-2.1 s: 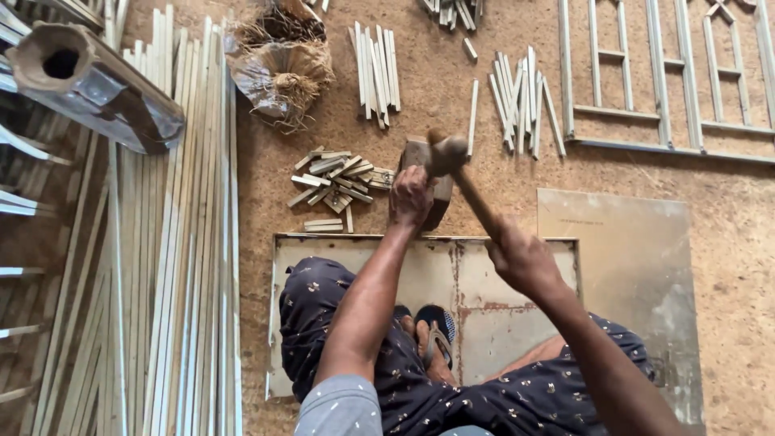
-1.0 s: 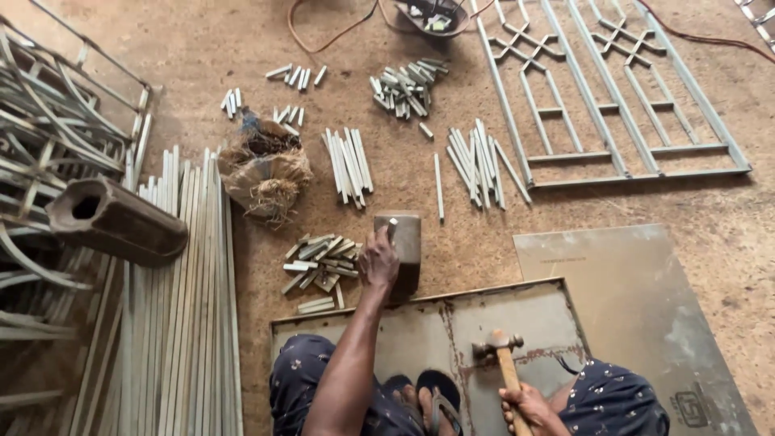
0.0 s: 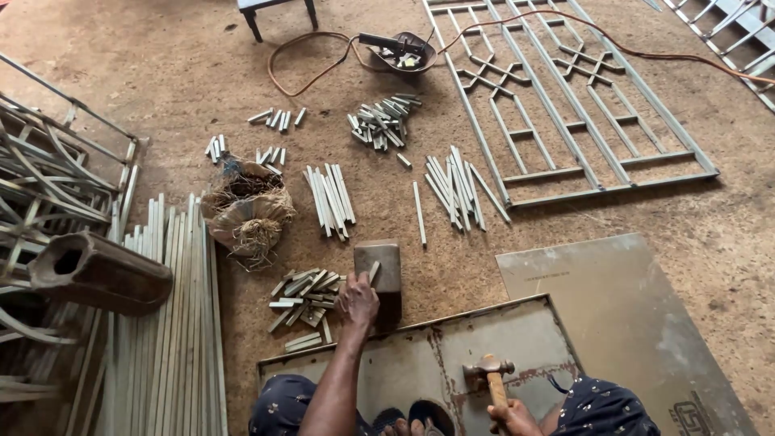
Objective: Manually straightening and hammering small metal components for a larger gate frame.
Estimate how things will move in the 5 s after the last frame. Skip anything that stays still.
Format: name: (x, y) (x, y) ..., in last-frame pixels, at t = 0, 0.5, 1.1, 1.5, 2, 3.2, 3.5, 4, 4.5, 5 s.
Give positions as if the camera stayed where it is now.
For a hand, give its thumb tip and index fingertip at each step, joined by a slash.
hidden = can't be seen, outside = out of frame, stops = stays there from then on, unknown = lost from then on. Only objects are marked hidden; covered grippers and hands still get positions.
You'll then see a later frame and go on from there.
wooden-handled ball-peen hammer: (498, 396) (503, 399) (503, 399) (503, 399) (503, 399) (499, 390) (476, 381) (425, 256) (431, 289) (412, 274)
short square metal bar: (372, 274) (376, 273) (377, 273) (374, 273) (375, 277) (375, 268) (385, 270) (388, 268) stops
left hand: (362, 285)/(364, 282) (366, 288)/(366, 283) (368, 283)/(367, 275) (362, 279)/(359, 269) (363, 287)/(360, 274) (372, 281)/(367, 277) (381, 283)/(377, 281) (383, 279)/(380, 279) (377, 275)/(379, 276) (384, 274)/(380, 277)
right hand: (487, 406)/(492, 413) (502, 380)/(528, 358) (497, 375)/(501, 357) (496, 382)/(494, 372) (478, 392)/(477, 388) (494, 420)/(500, 413) (479, 409)/(483, 391) (447, 297)/(456, 289) (451, 333)/(458, 310) (449, 305)/(451, 296)

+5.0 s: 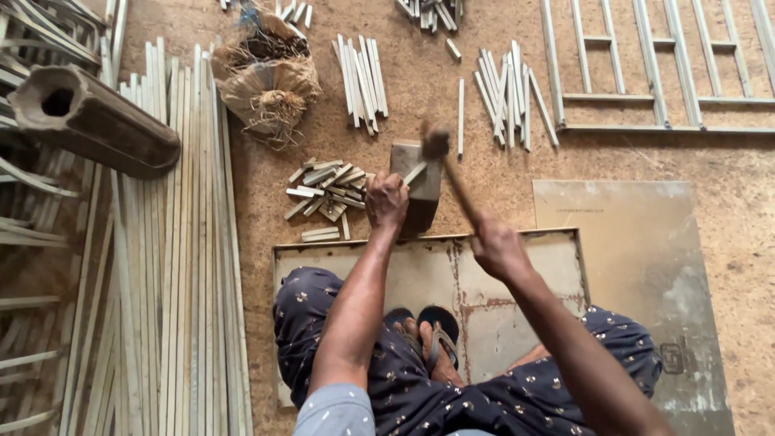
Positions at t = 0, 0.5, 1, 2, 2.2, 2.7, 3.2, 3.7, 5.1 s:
wooden-handled ball-peen hammer: (460, 194) (460, 196) (517, 304) (498, 311) (498, 312) (546, 338) stops
short square metal bar: (413, 176) (408, 179) (407, 173) (396, 176) (396, 178) stops
left hand: (404, 184)/(399, 186) (402, 186)/(398, 184) (398, 185)/(392, 180) (386, 189)/(384, 182) (382, 188)/(383, 183) (400, 201)/(389, 173) (387, 189)/(384, 171) (385, 194)/(389, 176) (387, 201)/(391, 182)
right hand: (477, 231)/(481, 222) (468, 236)/(473, 218) (494, 330)/(499, 324) (474, 318)/(486, 315) (476, 319)/(495, 309) (575, 141)/(611, 85) outside (457, 324)/(458, 311) (620, 179)/(676, 127)

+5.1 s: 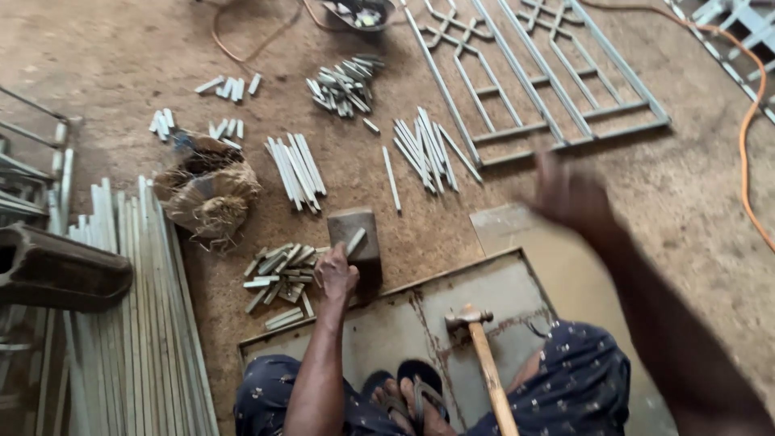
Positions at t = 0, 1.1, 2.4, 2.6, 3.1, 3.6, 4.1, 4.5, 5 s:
wooden-handled ball-peen hammer: (488, 366) (488, 366) (488, 366) (488, 366) (488, 366) (488, 366) (488, 366) (488, 366) (482, 347)
right hand: (510, 196)/(539, 146) (437, 240)/(447, 210) (444, 373)/(451, 358) (443, 377)/(449, 363) (431, 382)/(434, 370) (431, 385)/(433, 369) (433, 381)/(434, 367) (444, 369)/(449, 348) (476, 372)/(481, 335)

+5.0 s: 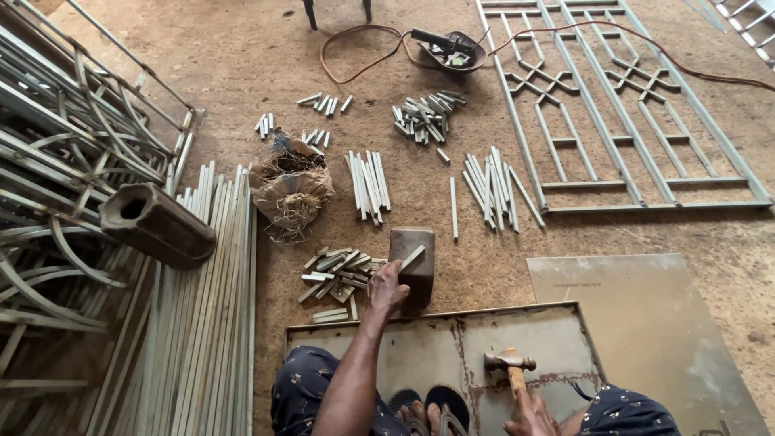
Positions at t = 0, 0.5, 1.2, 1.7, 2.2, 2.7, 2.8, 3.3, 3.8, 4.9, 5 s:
wooden-handled ball-peen hammer: (519, 390) (518, 392) (516, 392) (521, 385) (517, 388) (518, 396) (518, 396) (518, 396) (521, 393) (532, 411) (529, 406)
short square metal bar: (411, 258) (407, 262) (397, 255) (402, 256) (396, 254) (396, 253) (395, 251) (394, 244) (400, 261) (409, 259) (409, 258)
left hand: (397, 284)/(398, 260) (394, 281)/(392, 266) (390, 272)/(382, 264) (390, 270)/(384, 268) (394, 257)/(387, 257) (400, 251)/(393, 246) (399, 252)/(394, 245) (402, 249)/(397, 246) (395, 262)/(392, 264) (407, 274)/(401, 268) (402, 275)/(399, 270)
right hand: (506, 423)/(517, 384) (504, 423)/(514, 388) (487, 408)/(504, 389) (494, 404)/(509, 386) (495, 404)/(510, 387) (554, 128)/(596, 70) (542, 126)/(563, 95) (490, 393)/(492, 382) (500, 422)/(527, 392) (521, 408)/(524, 409) (520, 410)/(523, 410)

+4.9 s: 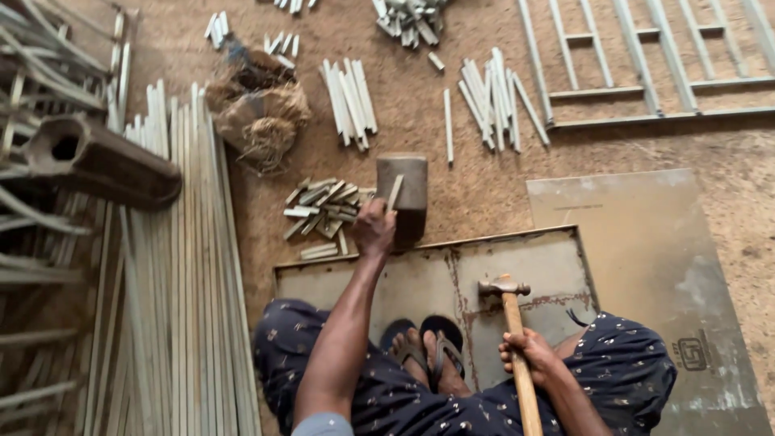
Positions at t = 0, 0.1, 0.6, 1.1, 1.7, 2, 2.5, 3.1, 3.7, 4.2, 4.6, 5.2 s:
wooden-handled ball-peen hammer: (516, 337) (513, 333) (494, 300) (428, 202) (505, 325) (512, 338) (511, 341) (507, 330) (452, 185) (448, 213) (507, 310) (502, 332)
short square metal bar: (394, 194) (393, 192) (399, 187) (397, 190) (399, 190) (399, 193) (398, 196) (401, 191) (407, 198) (403, 190) (387, 192) (381, 173)
left hand: (391, 210)/(385, 203) (386, 211)/(382, 205) (395, 205)/(389, 203) (395, 205)/(391, 208) (397, 207)/(389, 203) (393, 209)/(388, 205) (397, 213)/(390, 212) (403, 208)/(398, 210) (407, 208)/(402, 212) (402, 206)/(399, 208) (383, 199)/(375, 196) (391, 179)/(384, 177)
right hand: (506, 333)/(509, 332) (505, 334)/(507, 333) (490, 327)/(499, 294) (453, 233)/(457, 218) (497, 345)/(502, 332) (500, 344)/(506, 346) (497, 353)/(503, 359) (500, 345)/(505, 336) (464, 219)/(470, 208) (459, 245)/(465, 229) (500, 338)/(500, 324) (493, 350)/(497, 351)

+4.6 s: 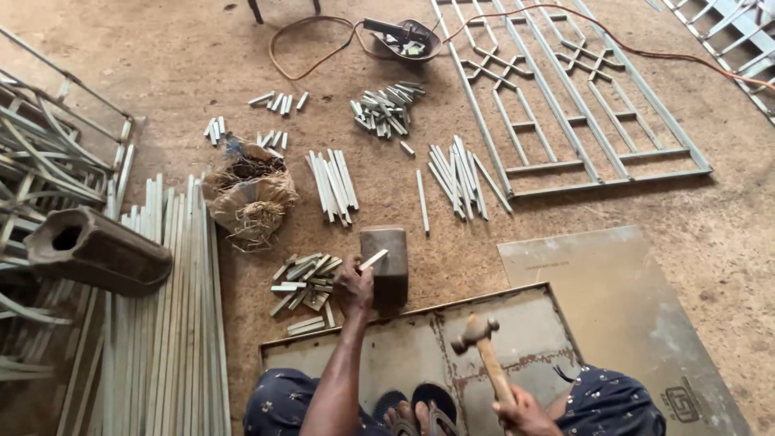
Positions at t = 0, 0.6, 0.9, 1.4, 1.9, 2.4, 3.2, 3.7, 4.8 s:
wooden-handled ball-peen hammer: (494, 368) (492, 394) (499, 393) (488, 360) (426, 261) (429, 237) (452, 222) (487, 354) (491, 377)
short square metal bar: (373, 260) (367, 243) (372, 249) (383, 255) (386, 257) (386, 257) (393, 257) (389, 253) (373, 267)
left hand: (369, 267)/(362, 264) (376, 248)/(369, 247) (375, 260)/(367, 254) (380, 266)/(374, 266) (381, 266)/(376, 269) (383, 268)/(379, 270) (387, 270)/(384, 270) (389, 268)/(383, 266) (375, 277)/(375, 277)
right hand: (491, 400)/(490, 386) (487, 415)/(491, 417) (492, 415)/(497, 417) (484, 385)/(488, 369) (441, 280)/(446, 273) (438, 279)/(443, 269) (446, 280)/(457, 272) (477, 374)/(483, 366) (483, 397)/(496, 370)

